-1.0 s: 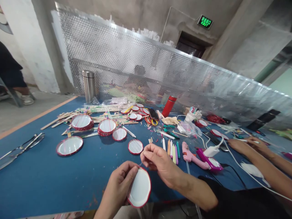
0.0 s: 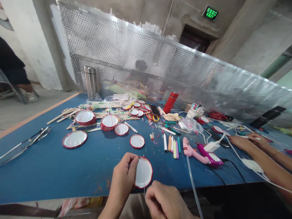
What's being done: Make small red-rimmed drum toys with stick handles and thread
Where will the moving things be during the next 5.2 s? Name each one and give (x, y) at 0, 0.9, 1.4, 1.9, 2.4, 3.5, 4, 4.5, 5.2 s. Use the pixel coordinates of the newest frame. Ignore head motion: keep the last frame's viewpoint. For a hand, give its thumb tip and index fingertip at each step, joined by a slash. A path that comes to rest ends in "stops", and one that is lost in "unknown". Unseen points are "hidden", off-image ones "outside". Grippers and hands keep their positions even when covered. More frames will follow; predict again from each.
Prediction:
red-rimmed white drum disc: (142, 173) (140, 168) (140, 168) (141, 168) (142, 172) (142, 171) (142, 170) (142, 168) (143, 179)
thin pale strip: (144, 180) (139, 179) (138, 173) hidden hidden hidden hidden (138, 169) (139, 180)
right hand: (151, 200)/(150, 207) (136, 196)/(139, 201) (138, 199)/(142, 202) (163, 176)/(155, 173) (155, 126)/(155, 123) (151, 129)/(151, 126) (146, 123)/(146, 120) (145, 123)/(145, 119) (142, 160)/(143, 161)

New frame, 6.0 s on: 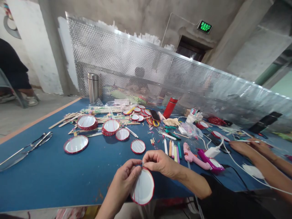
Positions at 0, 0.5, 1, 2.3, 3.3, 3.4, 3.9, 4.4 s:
thin blue-gray strip: (142, 165) (143, 165) hidden (149, 174) (145, 183) stops
left hand: (142, 166)/(142, 165) (141, 166)/(141, 170) (140, 167)/(141, 171) (140, 168)/(140, 173) (137, 166)/(137, 171) (137, 165)/(137, 170) (136, 164)/(136, 168) (138, 166)/(137, 164)
right hand: (143, 166)/(144, 167) (144, 159)/(144, 162) (135, 162)/(138, 165) (156, 176)/(156, 184) (153, 197)/(148, 205) (152, 200)/(147, 206) (157, 204)/(153, 208) (144, 171)/(142, 175)

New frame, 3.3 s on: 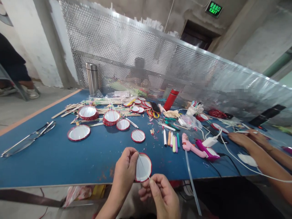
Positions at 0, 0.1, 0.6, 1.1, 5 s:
left hand: (137, 152)/(137, 156) (137, 152)/(137, 156) (136, 151)/(136, 155) (138, 153)/(137, 151) (140, 155)/(143, 162)
right hand: (151, 178)/(146, 185) (150, 180)/(146, 185) (155, 183)/(151, 187) (143, 157)/(141, 160) (159, 126)/(160, 123)

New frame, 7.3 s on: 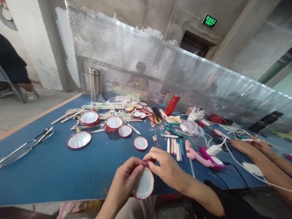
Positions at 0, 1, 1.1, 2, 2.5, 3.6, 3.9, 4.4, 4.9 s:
red-rimmed white drum disc: (143, 182) (145, 187) (145, 188) (145, 186) (144, 181) stops
thin pink strip: (146, 164) (153, 175) (152, 177) (151, 182) (148, 180) hidden hidden hidden hidden
right hand: (150, 161)/(145, 165) (161, 179)/(160, 187) (160, 179)/(161, 189) (159, 192)/(161, 206) (156, 189)/(151, 196) (151, 173)/(147, 175) (152, 172)/(148, 177) (152, 173)/(149, 178) (153, 175)/(149, 178)

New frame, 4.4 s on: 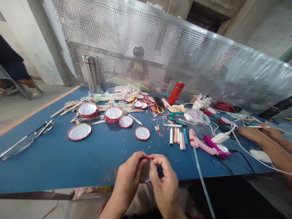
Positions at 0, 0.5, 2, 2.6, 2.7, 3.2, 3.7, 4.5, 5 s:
red-rimmed white drum disc: (146, 170) (145, 171) (156, 163) (159, 171) (158, 171) (159, 172) (160, 173) (162, 173) (158, 170)
left hand: (143, 159)/(148, 160) (143, 159)/(147, 160) (147, 161)/(149, 152) (148, 165)/(146, 162) (147, 165)/(146, 162) (147, 163)/(146, 164) (148, 166)/(150, 167) (151, 168)/(151, 169) (149, 165)/(149, 162)
right hand: (154, 162)/(150, 167) (154, 164)/(150, 167) (168, 157)/(161, 154) (169, 160)/(162, 157) (169, 160)/(161, 157) (169, 160)/(161, 159) (168, 160)/(161, 158) (170, 160)/(163, 158) (169, 163)/(164, 159)

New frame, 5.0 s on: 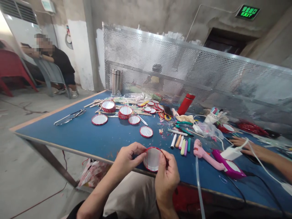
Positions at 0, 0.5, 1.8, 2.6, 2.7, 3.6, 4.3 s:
right hand: (163, 156)/(160, 152) (162, 157)/(158, 153) (159, 158)/(156, 154) stops

